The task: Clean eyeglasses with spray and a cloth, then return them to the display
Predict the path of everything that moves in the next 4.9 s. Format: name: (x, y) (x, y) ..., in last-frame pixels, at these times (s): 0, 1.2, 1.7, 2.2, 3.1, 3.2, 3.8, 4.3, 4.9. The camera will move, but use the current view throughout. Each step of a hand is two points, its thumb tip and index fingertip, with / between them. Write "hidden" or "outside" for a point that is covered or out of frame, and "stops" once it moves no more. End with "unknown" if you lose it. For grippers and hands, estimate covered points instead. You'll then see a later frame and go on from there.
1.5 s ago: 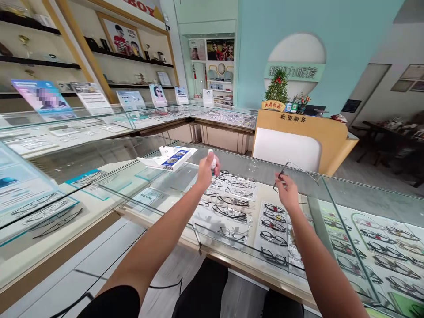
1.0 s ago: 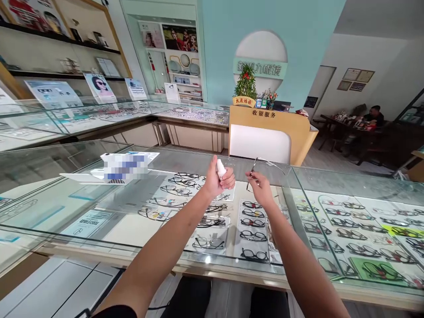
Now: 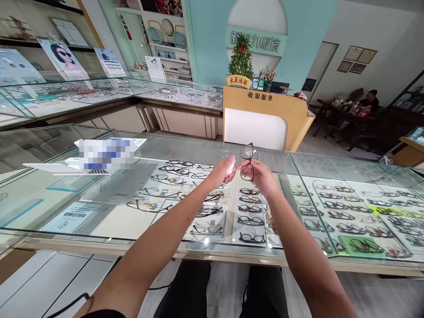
dark-framed eyeglasses: (247, 163) (257, 158) (257, 159) (257, 158) (264, 156) (264, 156) (264, 156) (257, 160) (242, 169)
small white spray bottle: (230, 168) (128, 164) hidden hidden (78, 189) stops
beige cleaning cloth: (270, 219) (270, 219) (270, 219) (270, 219) (270, 219) (270, 219) (264, 208) (236, 169) (231, 161)
left hand: (235, 155)/(230, 177) (134, 154)/(132, 160) unknown
right hand: (248, 162)/(241, 167) (260, 156)/(252, 159) (261, 157)/(253, 160) (261, 158)/(254, 159) (267, 155)/(259, 157) (267, 154)/(259, 157) (268, 154)/(259, 156) (260, 159)/(251, 163) (244, 168)/(238, 177)

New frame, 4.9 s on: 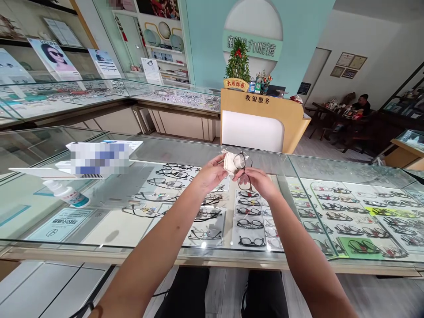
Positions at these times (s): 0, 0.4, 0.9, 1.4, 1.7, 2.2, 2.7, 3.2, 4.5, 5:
dark-framed eyeglasses: (242, 171) (240, 173) (239, 174) (239, 174) (239, 174) (239, 174) (236, 178) (240, 171) (251, 164) (246, 161)
beige cleaning cloth: (231, 163) (234, 166) (235, 165) (236, 166) (236, 166) (237, 168) (236, 168) (239, 164) (231, 167) (241, 174)
left hand: (231, 170)/(229, 157) (237, 162)/(232, 164) (240, 162)/(224, 164) (240, 162)/(228, 165) (235, 158)/(231, 164) (240, 162)/(234, 175) (232, 157)/(231, 172) (242, 164)/(236, 170) (230, 155)/(233, 161) (245, 167)/(241, 178)
right hand: (244, 171)/(238, 180) (241, 173)/(234, 181) (240, 173)/(234, 181) (239, 173)/(235, 181) (240, 173)/(235, 180) (239, 174)/(235, 182) (235, 176)/(229, 187) (242, 169)/(236, 179) (254, 162)/(245, 170) (250, 163)/(239, 167)

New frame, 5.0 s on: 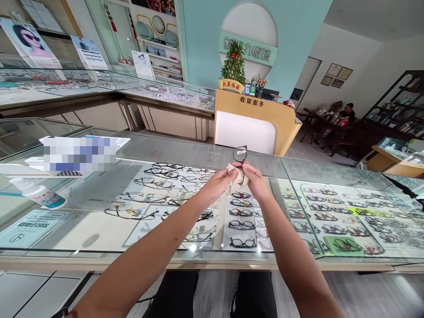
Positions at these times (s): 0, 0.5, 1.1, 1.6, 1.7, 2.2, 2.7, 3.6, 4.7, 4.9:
dark-framed eyeglasses: (240, 163) (241, 161) (242, 162) (239, 162) (239, 162) (241, 159) (241, 160) (238, 162) (232, 179) (231, 180)
beige cleaning cloth: (235, 175) (234, 174) (232, 176) (229, 177) (230, 177) (231, 173) (232, 175) (228, 175) (228, 165) (227, 166)
left hand: (239, 168)/(234, 179) (240, 171)/(237, 176) (238, 167)/(237, 173) (235, 164)/(234, 171) (235, 164)/(235, 172) (240, 169)/(237, 170) (240, 171)/(239, 168) (232, 162)/(236, 169) (233, 165)/(231, 166) (229, 161)/(230, 165)
right hand: (243, 165)/(233, 168) (239, 166)/(232, 174) (237, 167)/(233, 179) (235, 168)/(225, 167) (237, 167)/(227, 166) (239, 165)/(232, 165) (240, 165)/(234, 164) (236, 168)/(232, 169) (231, 175)/(227, 180) (229, 175)/(226, 181)

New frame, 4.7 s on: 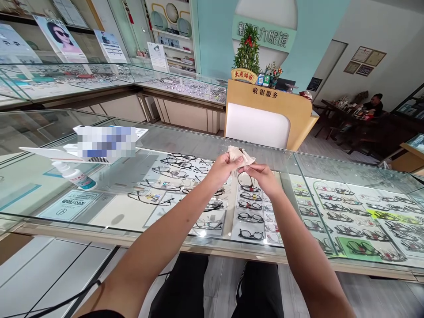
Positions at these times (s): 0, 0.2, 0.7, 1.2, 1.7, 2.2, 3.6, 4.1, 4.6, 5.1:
dark-framed eyeglasses: (244, 171) (243, 173) (242, 171) (275, 148) (275, 148) (258, 164) (266, 96) stops
beige cleaning cloth: (240, 157) (239, 158) (237, 158) (248, 171) (269, 201) stops
left hand: (246, 158)/(243, 159) (242, 153)/(242, 158) (237, 149)/(239, 156) (249, 161)/(251, 165) (251, 163)/(254, 156) (252, 170)/(244, 140) (253, 102)/(231, 67) (248, 106)/(225, 67) (249, 104)/(229, 66) (246, 103)/(232, 78)
right hand: (243, 168)/(239, 173) (242, 168)/(238, 173) (242, 167)/(238, 173) (280, 148)/(272, 150) (286, 146)/(272, 150) (275, 152)/(256, 169) (281, 113)/(299, 90) (276, 113)/(294, 91) (277, 110)/(300, 95) (280, 108)/(302, 86)

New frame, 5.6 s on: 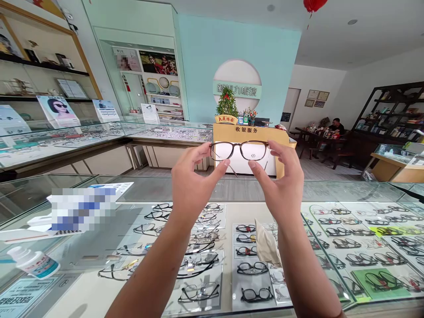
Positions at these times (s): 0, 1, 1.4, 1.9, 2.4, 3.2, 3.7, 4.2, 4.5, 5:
left hand: (227, 161)/(214, 145) (226, 161)/(207, 140) (224, 159)/(207, 140) (226, 159)/(208, 140) (225, 160)/(212, 144) (224, 159)/(210, 143) (225, 158)/(210, 142) (225, 160)/(212, 145) (225, 158)/(204, 139) (227, 160)/(206, 142)
right hand: (252, 162)/(264, 141) (249, 163)/(255, 146) (249, 162)/(260, 144) (250, 161)/(261, 142) (247, 162)/(257, 143) (247, 160)/(258, 140) (247, 161)/(257, 142) (246, 160)/(257, 140) (251, 158)/(258, 139) (262, 150)/(257, 146)

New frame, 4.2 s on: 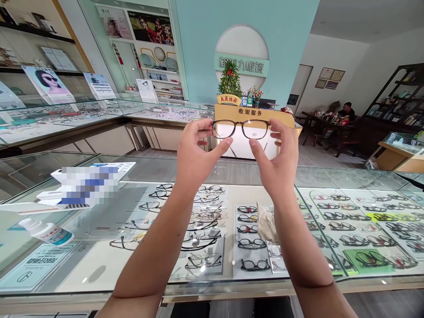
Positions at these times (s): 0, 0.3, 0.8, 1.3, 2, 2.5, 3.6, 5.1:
dark-framed eyeglasses: (240, 129) (237, 126) (238, 131) (241, 134) (244, 150) (241, 155) (165, 235) (119, 222)
left hand: (229, 140)/(214, 123) (229, 138)/(205, 115) (231, 140)/(207, 118) (234, 142)/(209, 118) (238, 157)/(233, 130) (238, 164)/(230, 130) (169, 252)/(173, 250) (107, 223)/(112, 218)
right hand: (253, 141)/(266, 119) (258, 138)/(267, 116) (272, 130)/(265, 125) (274, 131)/(264, 129) (250, 151)/(248, 153) (244, 155)/(243, 159) (167, 271)/(167, 248) (251, 246)/(252, 250)

